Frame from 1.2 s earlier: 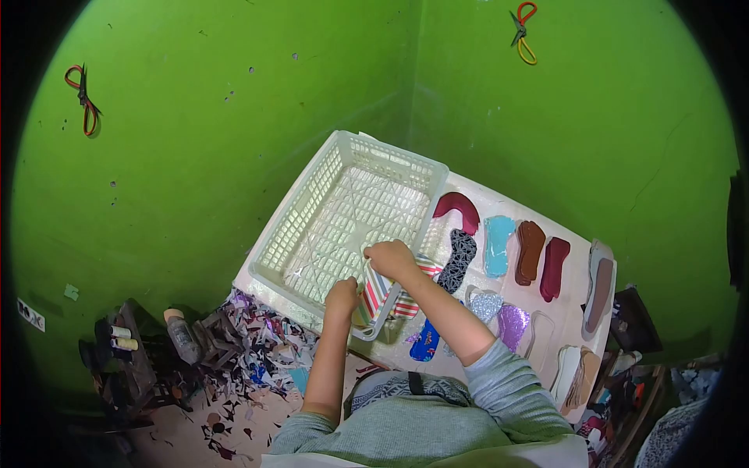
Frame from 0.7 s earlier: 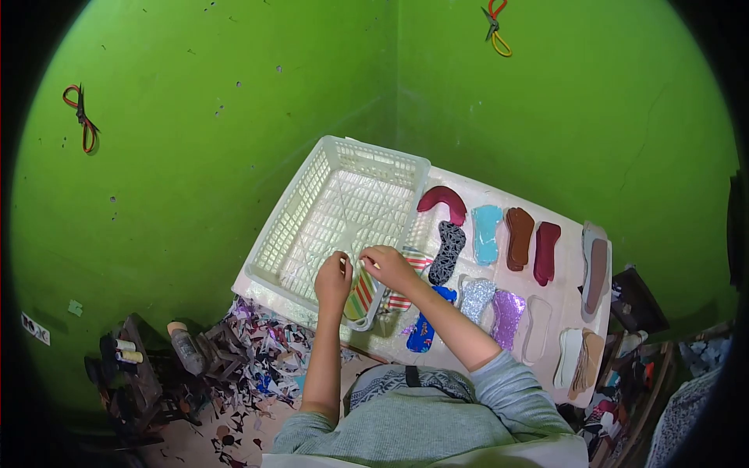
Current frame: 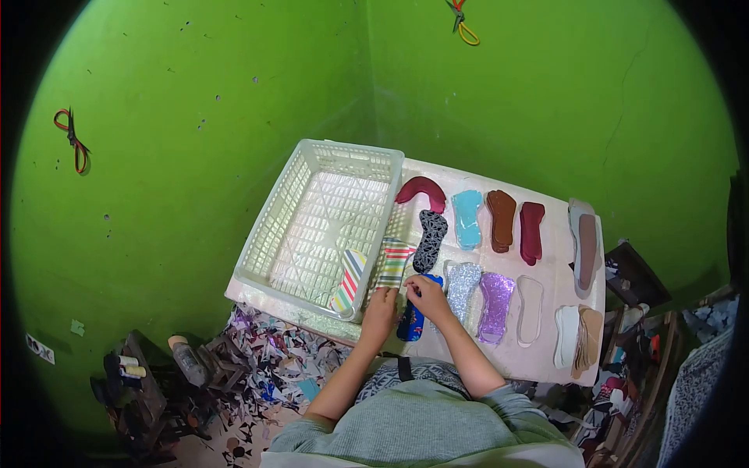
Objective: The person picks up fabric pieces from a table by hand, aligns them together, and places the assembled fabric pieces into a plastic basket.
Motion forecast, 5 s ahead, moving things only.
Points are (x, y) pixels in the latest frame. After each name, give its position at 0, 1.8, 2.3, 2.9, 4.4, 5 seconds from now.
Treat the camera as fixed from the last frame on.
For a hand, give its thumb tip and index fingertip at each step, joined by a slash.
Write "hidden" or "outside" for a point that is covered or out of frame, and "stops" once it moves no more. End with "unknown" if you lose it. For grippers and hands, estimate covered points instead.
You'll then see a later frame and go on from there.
crosswise striped fabric piece: (391, 269) (392, 265) (394, 265) (407, 255) (351, 281) (351, 279)
left hand: (393, 304)/(395, 291) (393, 296)/(389, 291) (394, 294)/(394, 288) (401, 297)/(399, 287) (331, 295)/(332, 280) (340, 301)/(339, 279)
right hand: (409, 287)/(408, 283) (409, 288)/(407, 284) (402, 287)/(401, 291) (413, 250)/(408, 245) (358, 255)/(361, 247) (353, 243)/(343, 247)

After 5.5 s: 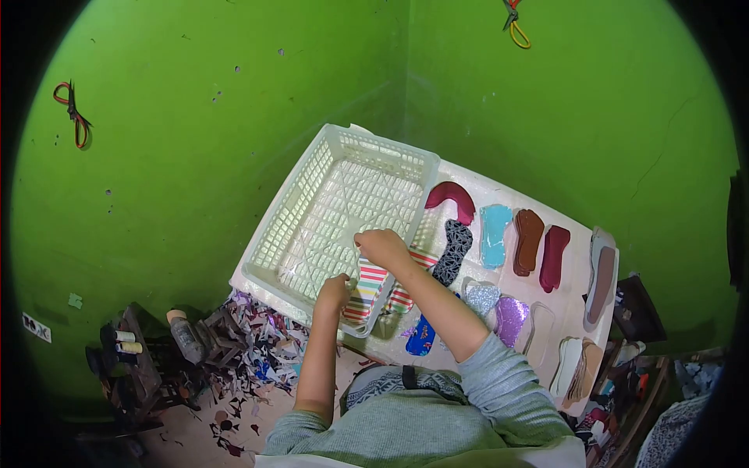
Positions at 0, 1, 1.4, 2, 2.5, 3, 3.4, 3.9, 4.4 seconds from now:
crosswise striped fabric piece: (403, 295) (403, 295) (403, 295) (419, 279) (427, 285) (424, 279) (360, 264) (360, 281) (364, 287)
left hand: (349, 295)/(350, 277) (405, 321)/(411, 301) (405, 314)/(410, 299) (407, 312)/(409, 303) (421, 315)/(425, 304) (409, 307)/(407, 295) (348, 284)/(340, 259) (347, 286)/(343, 281) (346, 296)/(350, 283)
right hand: (367, 246)/(362, 243) (431, 306)/(434, 301) (426, 305)/(429, 301) (427, 301)/(429, 298) (428, 289)/(420, 283) (433, 250)/(437, 232) (373, 234)/(374, 228) (372, 244)/(372, 246) (379, 247)/(379, 250)

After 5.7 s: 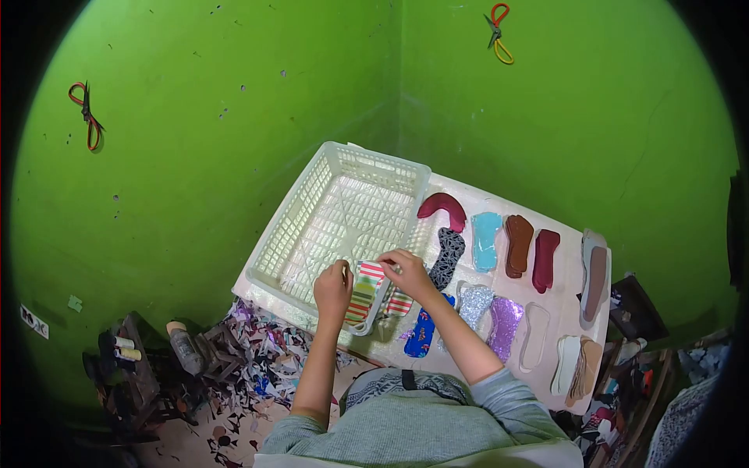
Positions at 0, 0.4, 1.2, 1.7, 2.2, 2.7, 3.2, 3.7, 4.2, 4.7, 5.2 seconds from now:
crosswise striped fabric piece: (401, 300) (401, 300) (401, 300) (418, 286) (428, 283) (366, 255) (363, 283) (366, 290) stops
left hand: (349, 269)/(347, 266) (409, 320)/(412, 309) (404, 320)/(407, 306) (409, 314)/(412, 302) (410, 323)/(416, 312) (343, 280)/(336, 265) (349, 300)/(342, 294) (348, 315)/(342, 306) (357, 308)/(347, 290) (353, 279)/(349, 272) (401, 320)/(404, 310)
right hand: (385, 264)/(383, 258) (427, 299)/(427, 295) (430, 307)/(430, 302) (421, 298)/(415, 294) (430, 273)/(428, 260) (379, 229)/(382, 224) (371, 250)/(374, 248) (379, 258)/(378, 255) (373, 253)/(372, 256) (363, 253)/(367, 251) (423, 298)/(427, 294)

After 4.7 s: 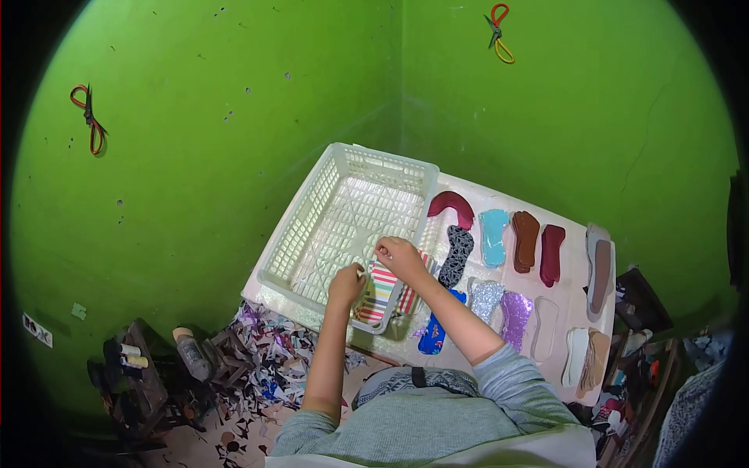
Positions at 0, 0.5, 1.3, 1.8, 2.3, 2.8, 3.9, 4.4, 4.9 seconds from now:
red lengthwise striped fabric piece: (408, 296) (408, 296) (408, 296) (427, 276) (431, 274) (439, 277) (377, 281) (377, 292) (378, 291)
left hand: (366, 279)/(361, 271) (418, 316)/(420, 306) (415, 317)/(418, 301) (413, 310)/(415, 305) (416, 309)/(417, 300) (429, 310)/(425, 307) (366, 298)/(358, 296) (358, 313)/(356, 308) (363, 319)/(354, 306)
right hand: (377, 252)/(381, 250) (438, 294)/(441, 290) (439, 298)/(443, 296) (441, 296)/(444, 294) (430, 294)/(424, 292) (443, 263)/(436, 257) (387, 254)/(389, 254) (388, 266)/(391, 261) (390, 257)/(390, 260)

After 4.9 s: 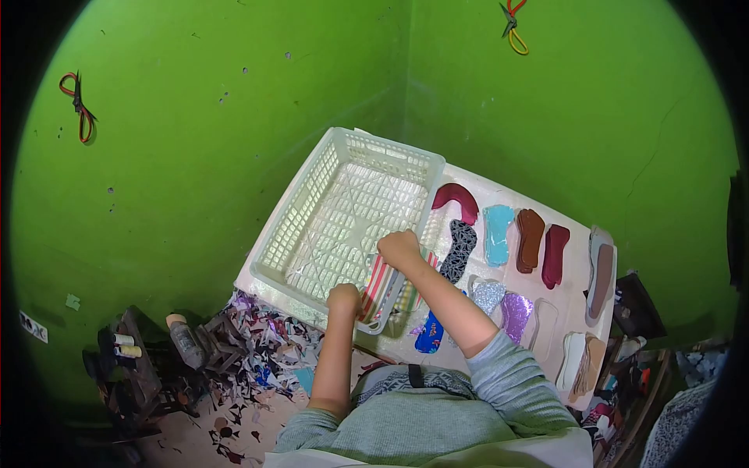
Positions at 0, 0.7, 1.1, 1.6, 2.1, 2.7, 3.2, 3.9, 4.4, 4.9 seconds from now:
yellow, green and red striped fabric piece: hidden (429, 289) (429, 289) (429, 289) (432, 291) (446, 303) (395, 286) (373, 285) stops
left hand: (360, 316)/(350, 301) (369, 299)/(358, 278) (422, 314)/(424, 305) (414, 320)/(417, 302) (409, 316)/(413, 311) (429, 330)/(430, 328) (356, 292)/(350, 274) (355, 288)/(347, 263) (354, 305)/(347, 286) (360, 316)/(349, 285)
right hand: (390, 252)/(389, 255) (390, 248)/(389, 243) (442, 289)/(442, 285) (445, 303)/(446, 299) (440, 308)/(441, 305) (451, 279)/(436, 274) (410, 249)/(411, 238) (377, 248)/(376, 245) (386, 258)/(386, 255) (389, 254)/(388, 251)

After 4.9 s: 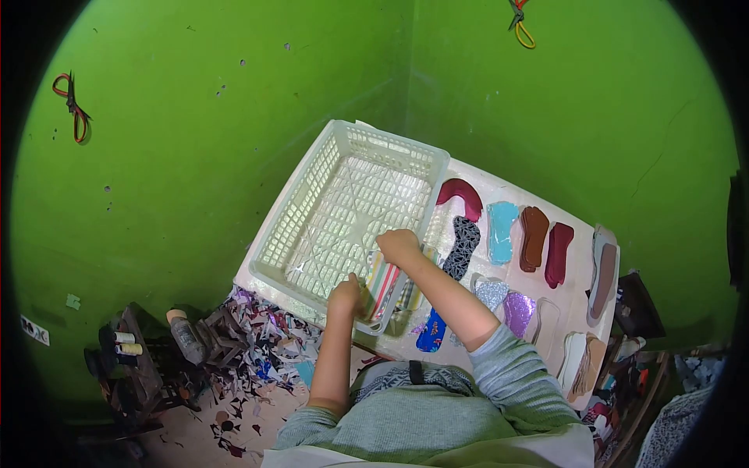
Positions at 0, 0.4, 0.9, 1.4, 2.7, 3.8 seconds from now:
yellow, green and red striped fabric piece: (379, 287) (378, 289) (382, 285) (388, 299) stops
gray and yellow striped fabric piece: (411, 296) (411, 296) (411, 296) (411, 296) (422, 276) (384, 262)
left hand: (361, 315)/(350, 283) (364, 319)/(352, 281) (367, 293)/(353, 267) (378, 276)/(374, 273) (421, 309)/(418, 306) (361, 278)/(356, 262)
right hand: (391, 252)/(390, 249) (391, 260)/(384, 258) (383, 246)/(381, 246) (429, 275)/(428, 264) (440, 316)/(438, 311) (404, 239)/(404, 232)

